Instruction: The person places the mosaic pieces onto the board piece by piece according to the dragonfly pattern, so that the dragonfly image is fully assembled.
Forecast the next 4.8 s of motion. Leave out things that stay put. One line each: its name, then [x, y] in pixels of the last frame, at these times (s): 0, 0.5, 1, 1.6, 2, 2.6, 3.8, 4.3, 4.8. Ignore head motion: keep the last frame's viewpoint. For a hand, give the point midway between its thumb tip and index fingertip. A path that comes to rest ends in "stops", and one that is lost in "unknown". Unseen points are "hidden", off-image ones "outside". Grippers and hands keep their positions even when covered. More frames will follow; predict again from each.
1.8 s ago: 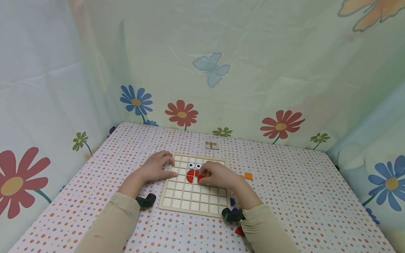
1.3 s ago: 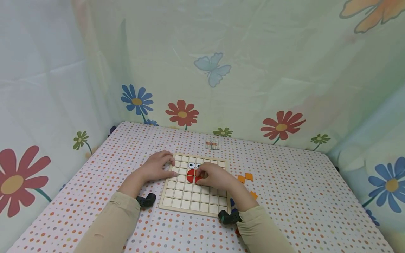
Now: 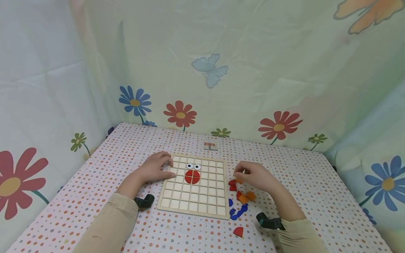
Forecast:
orange square piece: [247, 176] [247, 176] [247, 177] [247, 176] [247, 175] [229, 169] [182, 171] stops
right hand: [243, 175] [256, 176] [255, 176] [255, 176] [255, 175] [237, 170] [189, 171] [189, 170] [220, 165]

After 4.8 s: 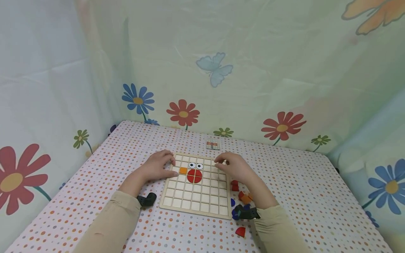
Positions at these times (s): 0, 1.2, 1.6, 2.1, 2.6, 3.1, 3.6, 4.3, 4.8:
red quarter-circle piece: [234, 183] [235, 183] [235, 182] [235, 179] [230, 174] [211, 169] [187, 168] [176, 170] [175, 169]
right hand: [223, 165] [244, 183] [244, 182] [244, 179] [238, 175] [220, 169] [197, 168] [184, 170] [184, 170]

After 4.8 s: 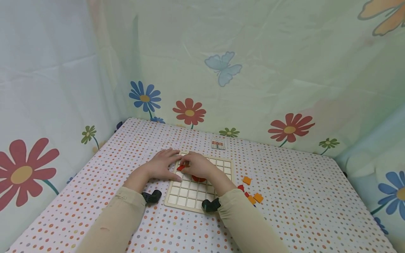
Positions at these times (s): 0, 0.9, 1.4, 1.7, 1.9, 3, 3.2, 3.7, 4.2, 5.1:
orange square piece: [247, 181] [247, 181] [247, 181] [247, 180] [247, 180] [247, 179] [247, 178] [239, 173] [221, 169] [189, 174]
right hand: [189, 169] [225, 165] [254, 174] [257, 177] [257, 178] [256, 180] [255, 179] [247, 174] [229, 171] [197, 175]

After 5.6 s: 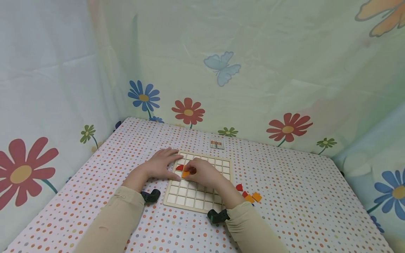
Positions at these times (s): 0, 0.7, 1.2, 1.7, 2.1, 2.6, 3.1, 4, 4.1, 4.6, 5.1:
red quarter-circle piece: [239, 188] [239, 188] [239, 188] [239, 188] [239, 188] [239, 187] [239, 187] [238, 184] [237, 183] [222, 173] [197, 171]
right hand: [194, 175] [195, 174] [219, 169] [247, 176] [250, 180] [248, 185] [248, 186] [248, 183] [247, 182] [232, 174] [208, 171]

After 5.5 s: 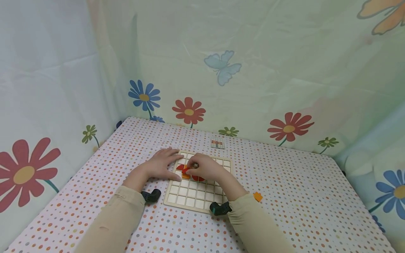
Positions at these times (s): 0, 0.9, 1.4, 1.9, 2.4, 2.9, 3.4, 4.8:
right hand: [196, 171] [189, 174] [194, 170] [235, 168] [257, 183] [258, 197] [259, 198] [258, 194]

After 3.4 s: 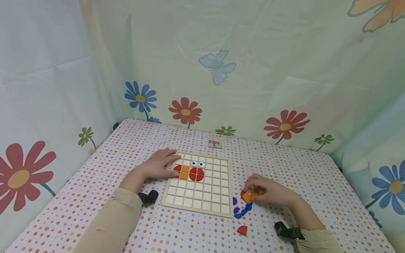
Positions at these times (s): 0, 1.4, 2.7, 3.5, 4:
orange square piece: [247, 197] [245, 192] [219, 171] [209, 172] [208, 172]
right hand: [256, 196] [255, 192] [229, 171] [219, 173] [221, 172]

